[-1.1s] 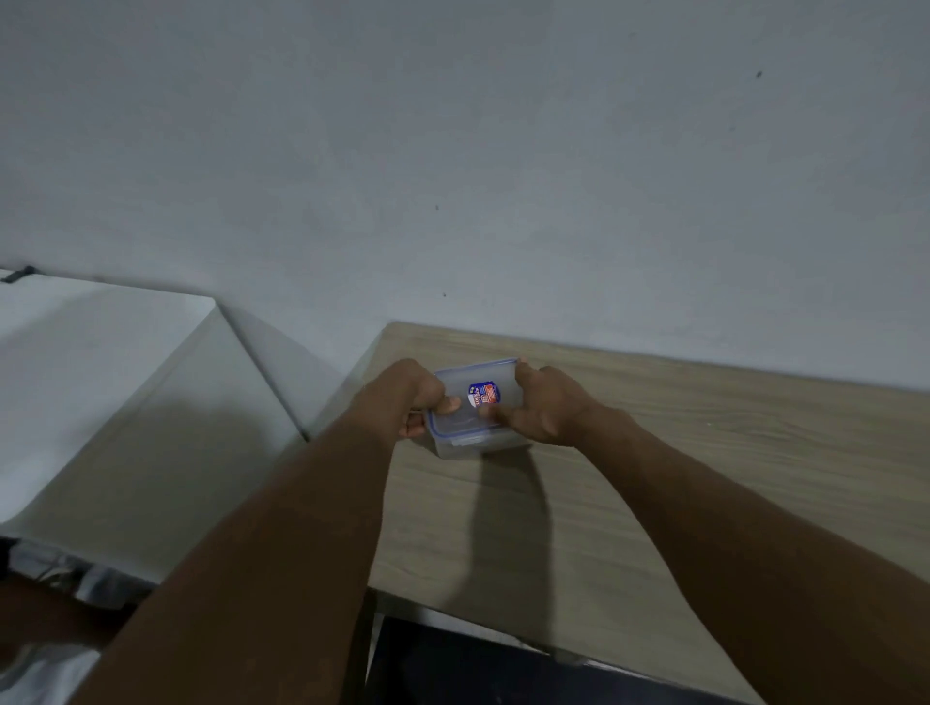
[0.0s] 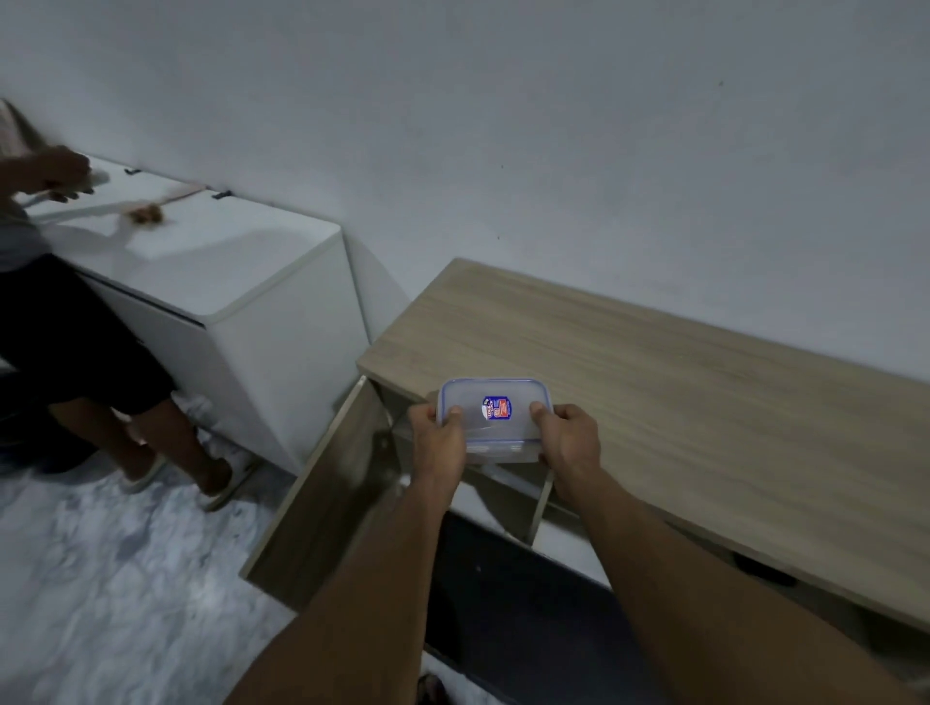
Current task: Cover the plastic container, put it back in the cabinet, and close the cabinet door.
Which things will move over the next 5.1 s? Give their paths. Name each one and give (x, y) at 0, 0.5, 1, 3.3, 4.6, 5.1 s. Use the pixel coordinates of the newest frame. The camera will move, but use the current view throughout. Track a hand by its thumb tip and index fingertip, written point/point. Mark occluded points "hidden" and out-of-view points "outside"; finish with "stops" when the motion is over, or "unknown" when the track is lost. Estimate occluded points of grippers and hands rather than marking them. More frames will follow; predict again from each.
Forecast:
clear plastic container with blue-rimmed lid: (496, 417) (440, 478) (444, 495) (475, 438) (468, 442) (468, 442)
wooden cabinet door: (323, 494) (323, 494) (323, 494) (323, 494) (340, 516) (373, 528)
left hand: (459, 407)/(446, 409) (402, 470)/(394, 478) (412, 489)/(412, 489) (442, 435)/(443, 436) (334, 453)/(324, 434) (349, 505)/(350, 485)
right hand: (533, 400)/(537, 416) (479, 477)/(485, 482) (471, 503)/(478, 512) (506, 461)/(516, 460) (401, 504)/(401, 504) (417, 566)/(416, 569)

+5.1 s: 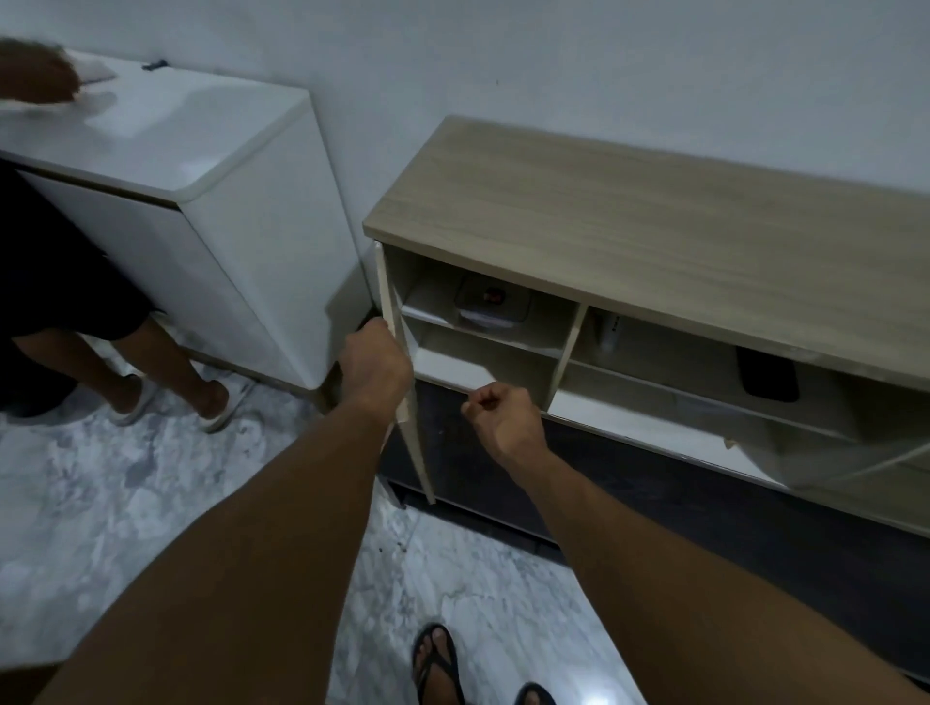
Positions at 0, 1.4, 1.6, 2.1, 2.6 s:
wooden cabinet door: (407, 390) (457, 310) (458, 307) stops
left hand: (388, 354)/(383, 338) (531, 276)/(544, 258) stops
right hand: (466, 403)/(465, 407) (567, 301)/(577, 279) (573, 295)/(581, 272) (572, 297)/(577, 272) (581, 298)/(581, 271)

